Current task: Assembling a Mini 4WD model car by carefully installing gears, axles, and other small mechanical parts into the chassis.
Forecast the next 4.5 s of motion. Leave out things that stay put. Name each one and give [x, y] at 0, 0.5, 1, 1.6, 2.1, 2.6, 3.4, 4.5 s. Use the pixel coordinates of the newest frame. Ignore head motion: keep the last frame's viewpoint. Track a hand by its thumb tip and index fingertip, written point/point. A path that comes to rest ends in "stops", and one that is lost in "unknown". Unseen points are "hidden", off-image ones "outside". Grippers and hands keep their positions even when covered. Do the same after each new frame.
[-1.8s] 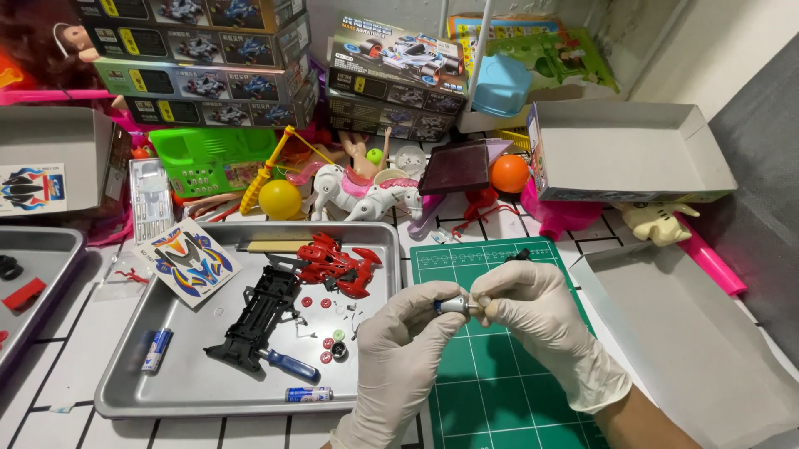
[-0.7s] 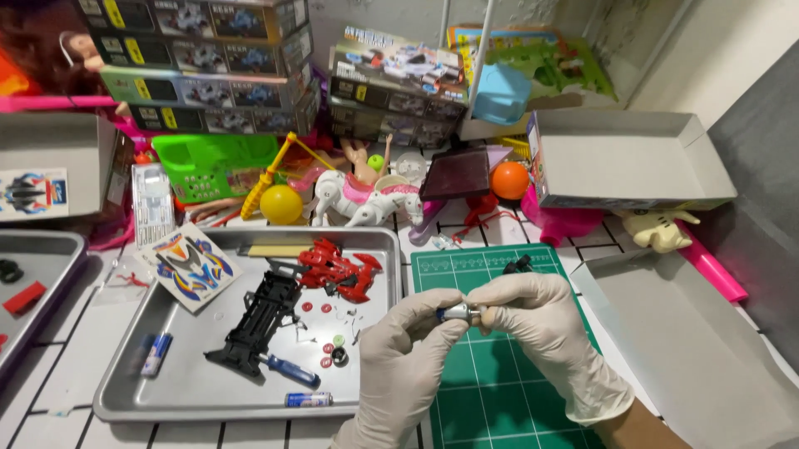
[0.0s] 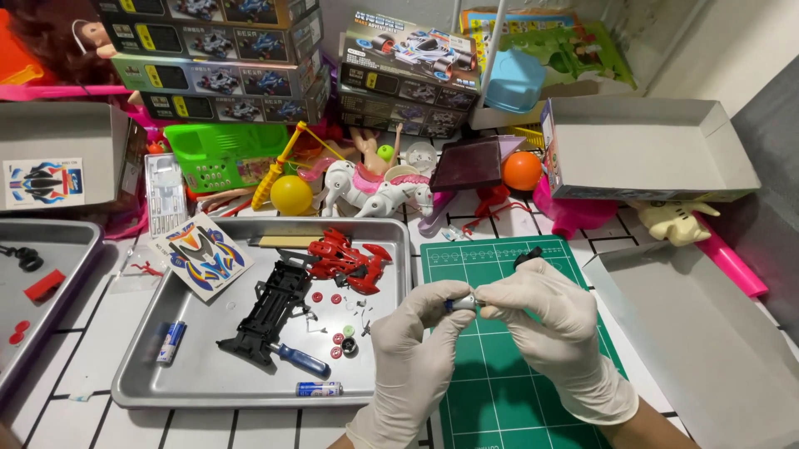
tiny white pinion gear: hidden hidden hidden hidden hidden [491, 288] [494, 304] hidden
left hand: [471, 318]/[466, 287] [463, 318]/[455, 288] [452, 312]/[451, 284] [454, 320]/[468, 290] [462, 312]/[460, 285] [460, 309]/[450, 278] [471, 321]/[464, 290] [472, 318]/[465, 291]
right hand: [479, 315]/[480, 298] [471, 312]/[472, 296] [468, 311]/[469, 298] [471, 307]/[469, 300] [477, 303]/[472, 298] [491, 308]/[495, 286] [488, 317]/[494, 300] [490, 313]/[494, 300]

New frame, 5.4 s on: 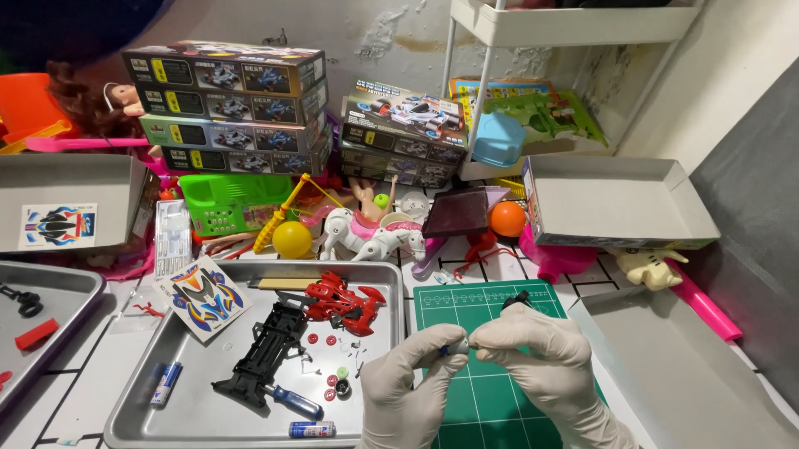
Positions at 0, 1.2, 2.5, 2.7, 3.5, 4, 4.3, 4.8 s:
right hand: [475, 361]/[478, 346] [472, 361]/[479, 352] [471, 363]/[473, 348] [477, 363]/[476, 346] [477, 359]/[473, 339] [477, 361]/[472, 335] [473, 357]/[467, 334] [470, 356]/[464, 338]

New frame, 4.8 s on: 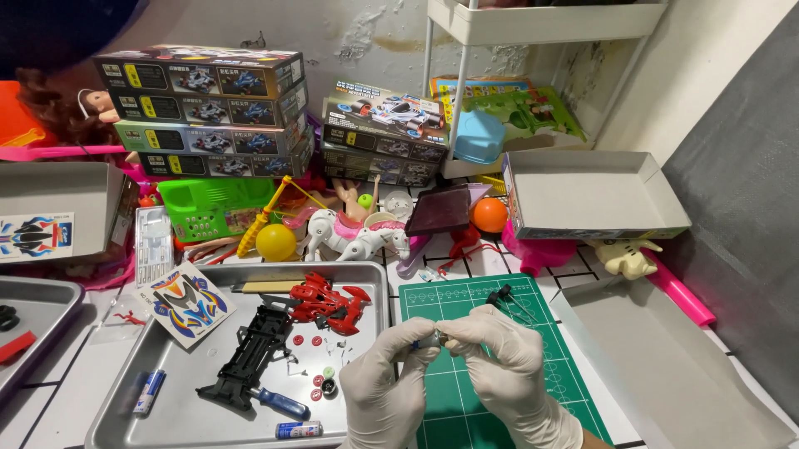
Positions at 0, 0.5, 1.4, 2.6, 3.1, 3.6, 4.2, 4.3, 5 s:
small silver motor with blue end cap: [428, 340] [434, 362] [419, 366] stops
left hand: [431, 353]/[426, 326] [435, 381]/[441, 354] [424, 379]/[429, 361] [417, 380]/[428, 362] [416, 384]/[431, 364] [420, 385]/[431, 364] [419, 381]/[429, 364] stops
right hand: [449, 348]/[441, 330] [457, 387]/[456, 364] [433, 389]/[438, 381] [440, 384]/[439, 379] [450, 381]/[447, 389] [443, 385]/[446, 388] [434, 397]/[443, 386] [436, 399]/[440, 382] [438, 390]/[445, 386]

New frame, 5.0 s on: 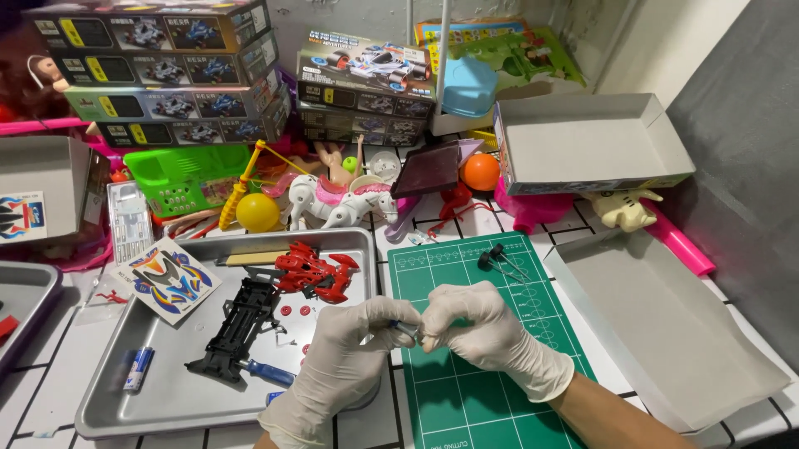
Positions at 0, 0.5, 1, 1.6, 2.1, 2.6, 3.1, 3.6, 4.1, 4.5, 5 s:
small silver motor with blue end cap: [406, 329] [400, 302] [396, 299] [409, 315] [409, 334] [408, 304] [406, 295] [407, 295] [412, 299] stops
left hand: [402, 340]/[414, 325] [407, 321]/[407, 291] [400, 316]/[402, 286] [413, 327]/[413, 299] [405, 318]/[419, 320] [415, 321]/[410, 289] [415, 311]/[401, 279] [417, 310]/[401, 276] [416, 318]/[413, 285] [415, 320]/[417, 290] [417, 323]/[421, 293]
right hand: [426, 349]/[432, 344] [424, 330]/[428, 319] [458, 303]/[454, 291] [502, 282]/[487, 277] [571, 231]/[571, 216] [466, 276]/[455, 268] [444, 301]/[434, 294] [448, 303]/[440, 290] [441, 311]/[438, 300] [440, 311]/[434, 301] [448, 304]/[440, 300]

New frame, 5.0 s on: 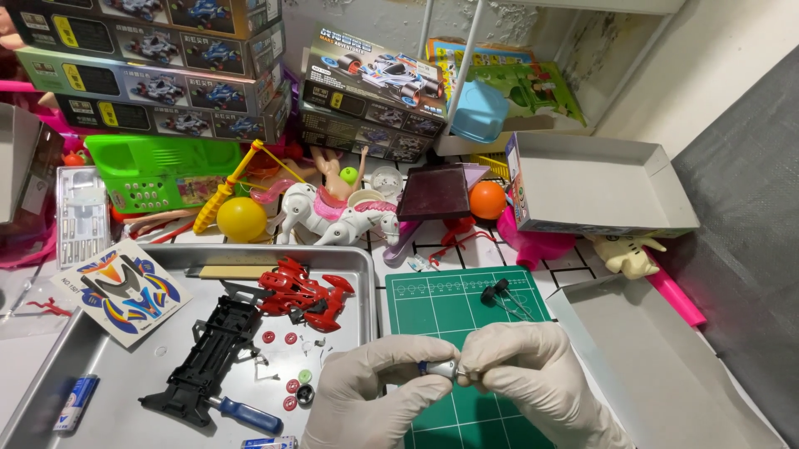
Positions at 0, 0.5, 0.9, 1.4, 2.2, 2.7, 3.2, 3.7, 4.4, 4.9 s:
small silver motor with blue end cap: [438, 369] [440, 374] [433, 363] [428, 364] [423, 366] [436, 364] [431, 365] [431, 368] [440, 390] [441, 369]
left hand: [439, 392]/[446, 356] [439, 396]/[447, 359] [433, 379]/[440, 350] [433, 374]/[438, 351] [424, 376]/[431, 353] [439, 374]/[442, 348] [427, 375]/[440, 349] [429, 378]/[439, 350] [461, 405]/[428, 371] [451, 396]/[431, 365]
right hand: [483, 378]/[473, 370] [471, 388]/[473, 378] [460, 379]/[462, 369] [444, 377]/[447, 367] [436, 377]/[440, 372] [451, 376]/[453, 357] [450, 387]/[455, 379] [445, 385]/[449, 381] [458, 389]/[455, 374] [451, 403]/[455, 385]

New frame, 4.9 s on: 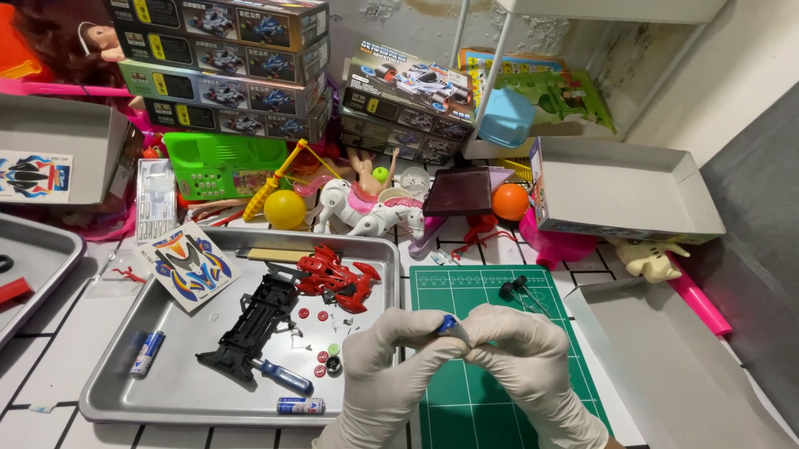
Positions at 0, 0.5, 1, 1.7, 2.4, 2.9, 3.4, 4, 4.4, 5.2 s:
small silver motor with blue end cap: [452, 328] [442, 325] [440, 316] [438, 322] [427, 308] [465, 285] [469, 291] [470, 302] hidden hidden
black model car chassis: [253, 327] [253, 327] [253, 327] [253, 327] [253, 327] [253, 327] [253, 327] [259, 313] [239, 304] [468, 333]
left hand: [459, 352]/[443, 324] [442, 338]/[427, 326] [440, 327]/[427, 316] [436, 331]/[423, 325] [442, 319]/[416, 275] [410, 286]/[409, 267] [290, 325]/[295, 310] [277, 327]/[246, 280] [237, 332]/[216, 264] [463, 370]/[463, 282]
right hand: [460, 359]/[464, 343] [468, 349]/[459, 345] [455, 341]/[460, 332] [459, 344]/[454, 334] [433, 355]/[435, 294] [467, 295]/[467, 277] [473, 296]/[475, 288] [440, 368]/[419, 339] [429, 361]/[412, 335] [489, 307]/[471, 285]

